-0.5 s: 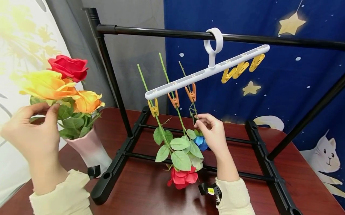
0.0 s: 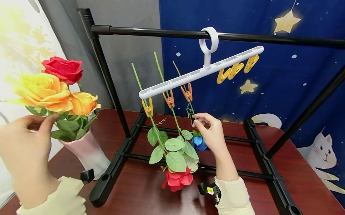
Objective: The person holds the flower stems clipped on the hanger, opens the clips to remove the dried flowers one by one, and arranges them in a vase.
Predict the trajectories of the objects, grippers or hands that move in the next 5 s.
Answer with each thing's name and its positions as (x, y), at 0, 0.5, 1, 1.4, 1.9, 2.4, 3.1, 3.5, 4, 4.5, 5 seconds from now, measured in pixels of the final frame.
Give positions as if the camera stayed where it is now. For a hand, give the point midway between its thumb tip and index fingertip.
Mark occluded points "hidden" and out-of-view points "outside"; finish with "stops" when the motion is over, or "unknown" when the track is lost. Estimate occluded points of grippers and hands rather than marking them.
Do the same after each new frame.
blue rose: (197, 136) (197, 136) (197, 136) (197, 137) (197, 137) (196, 137) (196, 136) (197, 136) (208, 139) (221, 142) (227, 145)
white clip hanger: (203, 72) (203, 72) (203, 72) (203, 72) (203, 72) (214, 70) (233, 72) (233, 73) (231, 73) stops
left hand: (48, 116) (76, 125) (132, 130) (163, 114) (181, 99) (186, 94) (191, 94) (192, 94) (189, 95) (187, 94) (177, 107)
right hand: (191, 119) (189, 120) (188, 121) (188, 122) (188, 121) (189, 121) (189, 121) (191, 123) (201, 130) (213, 134) (218, 139)

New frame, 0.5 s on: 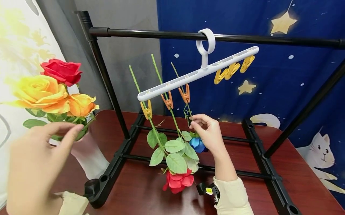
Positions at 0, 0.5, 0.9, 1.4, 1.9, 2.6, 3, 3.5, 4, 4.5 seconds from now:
blue rose: (195, 137) (195, 137) (195, 137) (196, 137) (194, 137) (194, 137) (195, 137) (207, 140) (220, 142) (225, 145)
white clip hanger: (200, 73) (200, 73) (200, 73) (200, 73) (212, 70) (230, 73) (230, 74) (228, 73) stops
left hand: (74, 126) (130, 131) (161, 115) (179, 100) (184, 95) (189, 94) (190, 95) (187, 96) (185, 94) (175, 108)
right hand: (188, 120) (187, 122) (187, 122) (187, 122) (187, 121) (188, 122) (189, 124) (199, 130) (212, 134) (216, 139)

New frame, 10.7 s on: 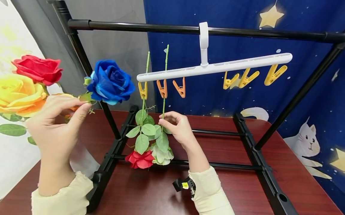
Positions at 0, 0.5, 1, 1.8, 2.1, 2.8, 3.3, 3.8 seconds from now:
blue rose: (98, 91) (81, 91) (71, 87) (76, 96) (58, 101) (58, 104) (66, 112) (67, 115)
left hand: (81, 101) (66, 105) (61, 106) (63, 117) (57, 109) (45, 111) (53, 123) (54, 128)

